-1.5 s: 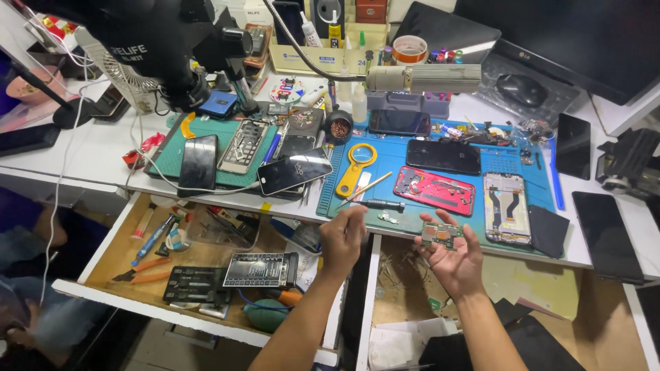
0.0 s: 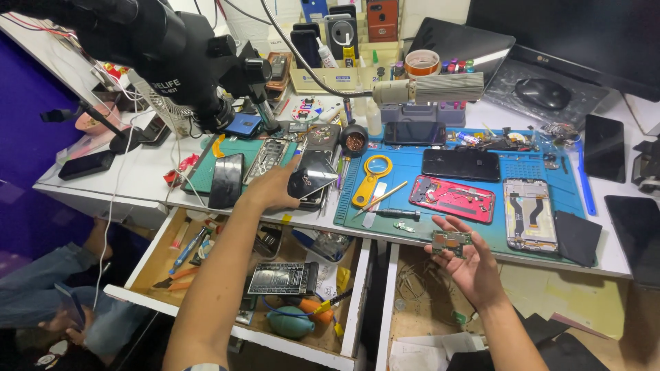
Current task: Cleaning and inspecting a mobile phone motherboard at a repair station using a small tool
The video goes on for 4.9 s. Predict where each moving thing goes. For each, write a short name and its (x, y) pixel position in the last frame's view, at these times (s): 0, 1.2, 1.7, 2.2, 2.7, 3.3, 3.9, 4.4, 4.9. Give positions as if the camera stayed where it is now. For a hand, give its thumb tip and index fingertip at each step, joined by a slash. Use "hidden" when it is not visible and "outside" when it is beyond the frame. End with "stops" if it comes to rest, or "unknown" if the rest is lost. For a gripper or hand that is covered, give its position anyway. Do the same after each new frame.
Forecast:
black Vivo phone with white charging cable: (310, 177) (316, 161) (316, 161) (311, 165) stops
left hand: (299, 207)/(299, 157) (312, 182)/(303, 139) (316, 182)/(300, 131) (332, 183)/(335, 188) (342, 179)/(343, 186) (334, 179)/(337, 184) (336, 189)/(334, 193) (340, 204)/(333, 201) (342, 198)/(353, 194)

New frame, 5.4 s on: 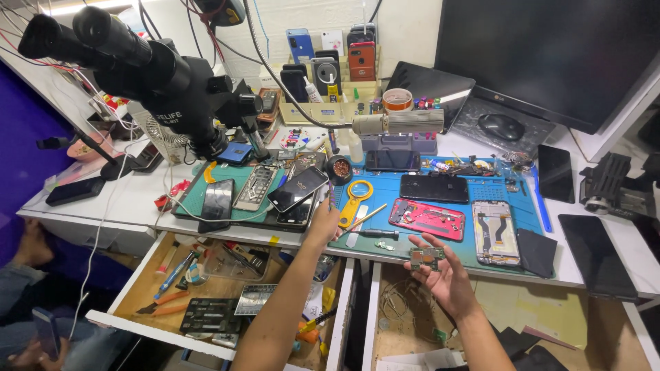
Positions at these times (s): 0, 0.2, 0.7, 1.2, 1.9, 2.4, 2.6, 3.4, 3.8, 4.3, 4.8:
small green phone motherboard: (426, 258) (426, 258) (411, 277) (430, 268) (416, 282) (422, 287) (407, 286) (395, 284) (390, 288) (393, 291) (381, 301)
purple and green toothbrush: (329, 200) (328, 199) (395, 235) (419, 243) (404, 253) (405, 261) (393, 265) (383, 262) (381, 267) (374, 277) (368, 270)
translucent plastic dropper bottle: (356, 146) (356, 146) (356, 146) (356, 146) (356, 146) (356, 146) (356, 146) (368, 148) (338, 215) (356, 265) (351, 266)
left hand: (332, 212)/(343, 204) (334, 223)/(333, 205) (372, 263)/(380, 243) (364, 252)/(368, 248) (388, 243)/(389, 240) (411, 218)/(406, 220) (359, 165)/(359, 150) (374, 153)/(369, 148) (342, 220)/(339, 200) (378, 262)/(368, 261) (370, 262)/(361, 259)
right hand: (444, 248)/(423, 236) (445, 249)/(424, 236) (432, 260)/(402, 246) (455, 255)/(416, 240) (438, 265)/(397, 255) (439, 269)/(401, 268) (425, 268)/(390, 272) (411, 266)/(378, 269) (404, 271)/(375, 274) (405, 272)/(375, 275) (391, 277)/(364, 287)

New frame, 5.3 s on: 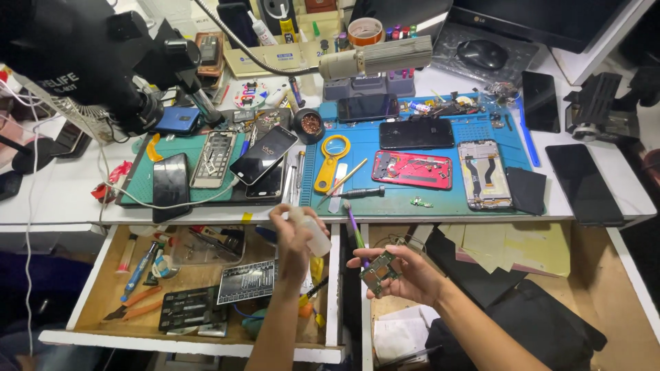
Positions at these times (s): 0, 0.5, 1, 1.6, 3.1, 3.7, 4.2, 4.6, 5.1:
translucent plastic dropper bottle: (311, 234) (306, 231) (261, 174) (288, 191) (303, 191) (303, 191) (265, 181) (283, 186) (356, 131)
left hand: (312, 232)/(292, 206) (308, 231)/(304, 210) (246, 184)/(256, 165) (288, 186)/(263, 175) (308, 191)/(287, 178) (310, 192)/(287, 178) (255, 189)/(253, 187) (272, 186)/(263, 169) (363, 140)/(350, 120)

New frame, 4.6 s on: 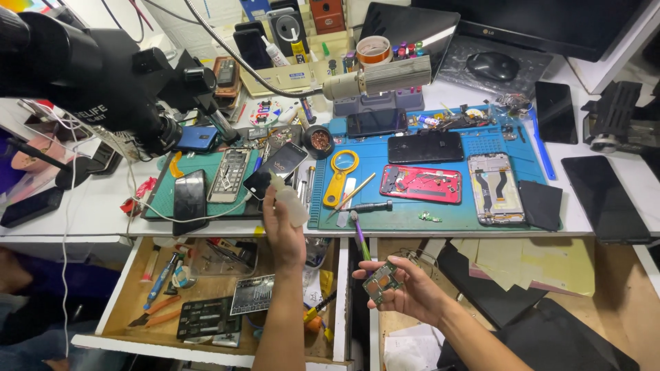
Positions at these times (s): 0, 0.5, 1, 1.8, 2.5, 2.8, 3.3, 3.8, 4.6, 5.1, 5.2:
small green phone motherboard: (382, 281) (382, 283) (387, 279) (395, 277) (417, 256) (426, 252) (430, 247) (445, 237) (442, 229) stops
purple and green toothbrush: (363, 244) (368, 246) (371, 243) (343, 237) (338, 257) (335, 259) (331, 247) (387, 222) (425, 246) (422, 239) (411, 235)
translucent plastic dropper bottle: (290, 203) (362, 147) (368, 136) stops
left hand: (278, 203)/(272, 187) (370, 155)/(357, 136) (363, 147)/(356, 145) (346, 237)/(356, 251) (333, 272)/(332, 254) (326, 273)/(328, 257) (325, 259)/(326, 251) (383, 236)/(387, 219) (414, 258)/(419, 241) (413, 254)/(415, 235) (405, 247)/(407, 229)
right hand: (389, 259)/(360, 265) (391, 259)/(360, 267) (397, 254)/(366, 262) (406, 251)/(374, 252) (435, 237)/(401, 234) (449, 241)/(411, 228) (456, 239)/(420, 223) (472, 237)/(446, 212) (469, 226)/(445, 204) stops

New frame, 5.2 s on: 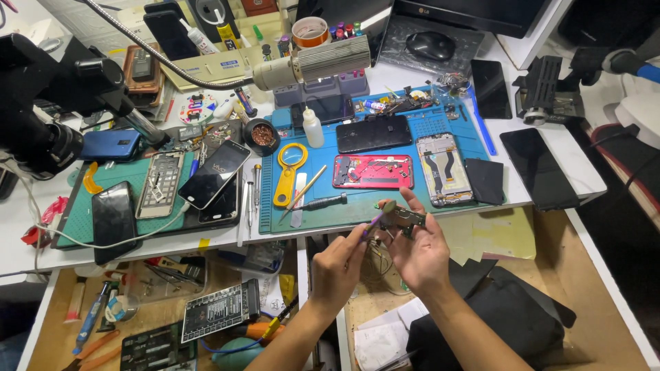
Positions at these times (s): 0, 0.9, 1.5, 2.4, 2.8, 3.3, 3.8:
small green phone motherboard: (401, 217) (398, 215) (394, 218) (393, 220) (391, 222) (388, 224) (386, 225)
purple and green toothbrush: (368, 230) (384, 235) stops
left hand: (363, 243)/(363, 225) (373, 251)/(377, 232) stops
right hand: (427, 214)/(403, 190) (424, 208)/(398, 187) (423, 208)/(396, 185) (420, 207)/(384, 192) (413, 208)/(382, 192) stops

